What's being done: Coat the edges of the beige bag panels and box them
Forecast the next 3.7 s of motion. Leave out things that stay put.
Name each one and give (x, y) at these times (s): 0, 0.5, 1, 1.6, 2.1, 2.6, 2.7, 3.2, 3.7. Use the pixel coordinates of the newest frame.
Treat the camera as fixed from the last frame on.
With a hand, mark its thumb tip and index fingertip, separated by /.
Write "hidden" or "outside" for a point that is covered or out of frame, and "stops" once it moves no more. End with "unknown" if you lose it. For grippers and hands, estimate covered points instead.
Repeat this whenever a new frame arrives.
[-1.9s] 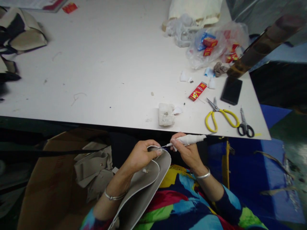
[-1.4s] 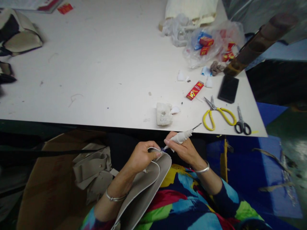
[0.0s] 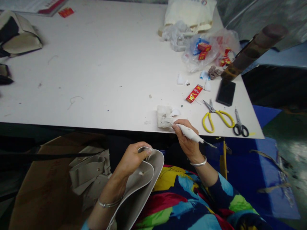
white-wrapped edge coating tool: (189, 134) (198, 136) (179, 141) (176, 151) (179, 163) (173, 163) (173, 162) (170, 165) (173, 171)
beige leather bag: (137, 188) (133, 194) (134, 196) (133, 194) (136, 196) (138, 200) (137, 200) (137, 205) (135, 214)
left hand: (153, 151)/(152, 151) (152, 152)/(151, 152) (153, 154)/(152, 152) (151, 151)/(149, 151) (151, 152)/(150, 153) (151, 153)/(147, 144) (151, 154)/(148, 145) (151, 158)/(149, 147) (151, 163)/(147, 151)
right hand: (174, 126)/(173, 126) (175, 129)/(175, 130) (161, 144)/(163, 147) (156, 151)/(158, 153) (162, 158)/(156, 149) (151, 158)/(155, 155) (152, 158)/(155, 154) (153, 159)/(154, 156) (153, 165)/(154, 161)

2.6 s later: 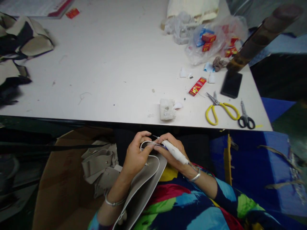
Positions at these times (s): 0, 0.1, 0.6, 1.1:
white-wrapped edge coating tool: (175, 152) (175, 151) (172, 154) (175, 159)
beige leather bag: (142, 183) (142, 183) (141, 188) (140, 195)
left hand: (154, 143)/(150, 135) (154, 144)/(151, 136) (154, 147)/(152, 138) (154, 152)/(150, 141)
right hand: (154, 147)/(157, 144) (155, 147)/(158, 144) (156, 148)/(157, 146) (156, 153)/(157, 150)

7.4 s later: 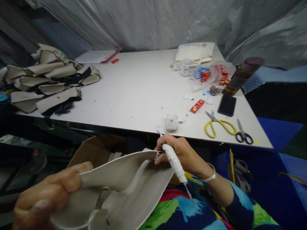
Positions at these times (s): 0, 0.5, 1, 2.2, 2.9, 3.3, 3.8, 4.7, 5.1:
white-wrapped edge coating tool: (175, 163) (171, 169) (174, 164) (193, 132) (188, 129) (189, 133) (186, 133) (198, 132) (188, 132)
beige leather bag: (119, 192) (122, 198) (140, 188) (154, 165) (153, 168) (154, 171) (157, 171) (154, 166) (153, 167)
right hand: (153, 161)/(158, 152) (146, 168)/(152, 162) (157, 153)/(162, 153) (178, 126)/(179, 127) (176, 125)/(177, 125) (175, 134)/(176, 138) (173, 135)/(176, 140) (183, 125)/(183, 127) (176, 126)/(176, 127)

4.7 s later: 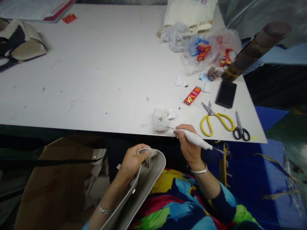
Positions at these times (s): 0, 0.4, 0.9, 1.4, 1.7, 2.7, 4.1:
white-wrapped edge coating tool: (196, 139) (183, 138) (182, 134) (174, 138) (172, 139) (188, 165) (140, 166)
beige leather bag: (140, 188) (138, 190) (134, 193) (133, 196) (134, 197) (134, 203) (94, 173)
left hand: (153, 152)/(150, 151) (152, 152)/(148, 152) (150, 152)/(148, 152) (153, 156)/(150, 155) (153, 155)/(151, 155) (151, 157)/(149, 155) (52, 179)/(50, 178)
right hand: (176, 130)/(176, 131) (167, 131)/(166, 131) (164, 129)/(167, 129) (157, 143)/(159, 146) (154, 144)/(157, 147) (168, 154)/(163, 148) (129, 160)/(126, 154)

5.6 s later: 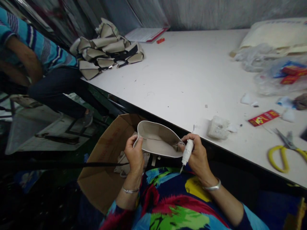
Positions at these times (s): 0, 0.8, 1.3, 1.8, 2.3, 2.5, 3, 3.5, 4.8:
white-wrapped edge coating tool: (188, 152) (200, 161) (197, 153) (266, 165) (259, 155) (258, 153) (242, 145) (255, 150) (269, 156)
beige leather bag: (159, 141) (155, 173) (163, 169) (178, 170) (191, 170) (193, 169) (192, 172) (191, 175) (192, 169)
left hand: (142, 138)/(138, 136) (165, 144)/(172, 134) (181, 137)/(182, 137) unknown
right hand: (181, 145)/(184, 141) (182, 147)/(189, 142) (188, 140)/(193, 136) (239, 144)/(233, 144) (235, 139)/(235, 139) (234, 137)/(233, 137) (225, 134)/(225, 133) (231, 142)/(227, 145) (243, 139)/(239, 140)

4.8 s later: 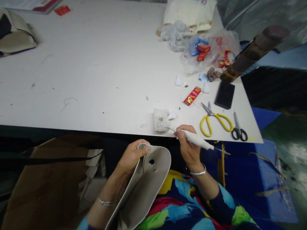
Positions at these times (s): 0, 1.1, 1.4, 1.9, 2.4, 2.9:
white-wrapped edge coating tool: (197, 140) (182, 137) (178, 138) (175, 143) (177, 162) (172, 166)
beige leather bag: (143, 187) (140, 191) (140, 192) (140, 193) (140, 195) (137, 204)
left hand: (153, 148)/(148, 148) (154, 151)/(150, 151) (155, 152)/(151, 151) (155, 151)/(152, 151) (153, 152)/(150, 151) (152, 158)/(148, 151)
right hand: (178, 130)/(176, 132) (166, 137)/(165, 141) (161, 140)/(162, 144) (157, 146)/(158, 148) (161, 154)/(155, 148) (151, 160)/(153, 157)

